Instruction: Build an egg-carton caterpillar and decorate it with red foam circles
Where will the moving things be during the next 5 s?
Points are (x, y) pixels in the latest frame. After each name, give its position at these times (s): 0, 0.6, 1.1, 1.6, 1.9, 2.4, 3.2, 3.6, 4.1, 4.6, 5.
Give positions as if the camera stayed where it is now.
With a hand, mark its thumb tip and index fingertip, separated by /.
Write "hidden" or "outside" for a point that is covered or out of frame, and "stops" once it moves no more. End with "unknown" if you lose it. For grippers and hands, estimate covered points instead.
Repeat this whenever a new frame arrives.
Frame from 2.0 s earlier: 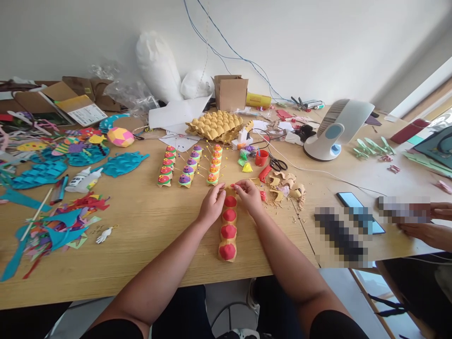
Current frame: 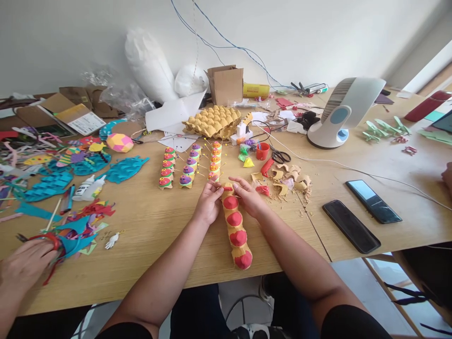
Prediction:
right hand: (231, 185)/(228, 179) (232, 188)/(231, 180) (230, 189)/(231, 179) (227, 193)/(226, 182) (227, 192)/(225, 181) (226, 196)/(227, 183) (232, 188)/(231, 184) (231, 188)/(231, 183) (231, 188)/(232, 184) (233, 186)/(231, 181) (229, 192)/(230, 183)

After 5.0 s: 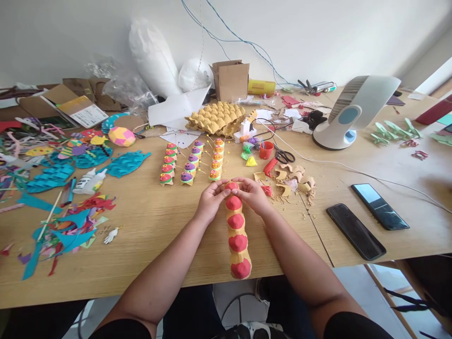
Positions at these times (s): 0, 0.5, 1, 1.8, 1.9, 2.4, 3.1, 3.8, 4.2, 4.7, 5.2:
yellow egg-carton strip with red circles: (237, 230) (239, 230) (235, 230) (236, 232) (236, 230) (236, 236) (238, 237) (240, 241) stops

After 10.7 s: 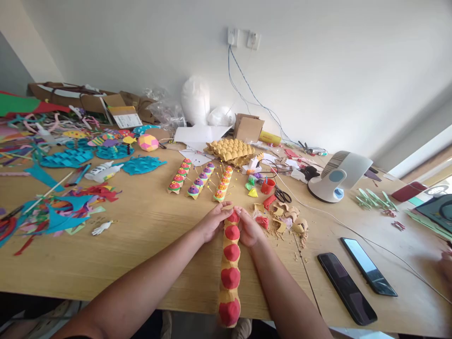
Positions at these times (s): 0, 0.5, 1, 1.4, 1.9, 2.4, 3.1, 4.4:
yellow egg-carton strip with red circles: (231, 262) (235, 255) (229, 249) (228, 247) (230, 248) (230, 248) (228, 247) (229, 252)
right hand: (236, 209)/(236, 209) (244, 206)/(243, 204) (239, 208)/(239, 203) (236, 208)/(235, 201) (233, 211)/(235, 204) (236, 210)/(235, 203) (235, 211)/(234, 202) (240, 207)/(237, 200)

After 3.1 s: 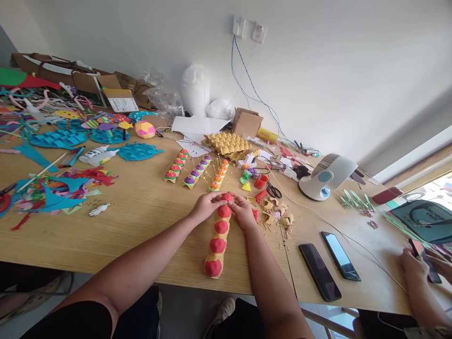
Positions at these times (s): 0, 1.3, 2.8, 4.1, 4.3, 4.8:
yellow egg-carton strip with red circles: (220, 234) (221, 238) (217, 245) (215, 246) (214, 246) (217, 248)

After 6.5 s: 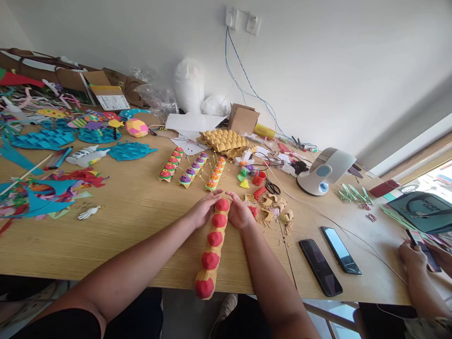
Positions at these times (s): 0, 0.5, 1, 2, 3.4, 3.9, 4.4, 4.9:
yellow egg-carton strip with red circles: (214, 244) (213, 244) (220, 239) (217, 238) (217, 238) (218, 237) (225, 236) (225, 236)
right hand: (231, 195)/(228, 194) (228, 202)/(230, 194) (230, 197)/(234, 193) (226, 203)/(227, 194) (231, 199)/(227, 191) (231, 200)/(227, 191) stops

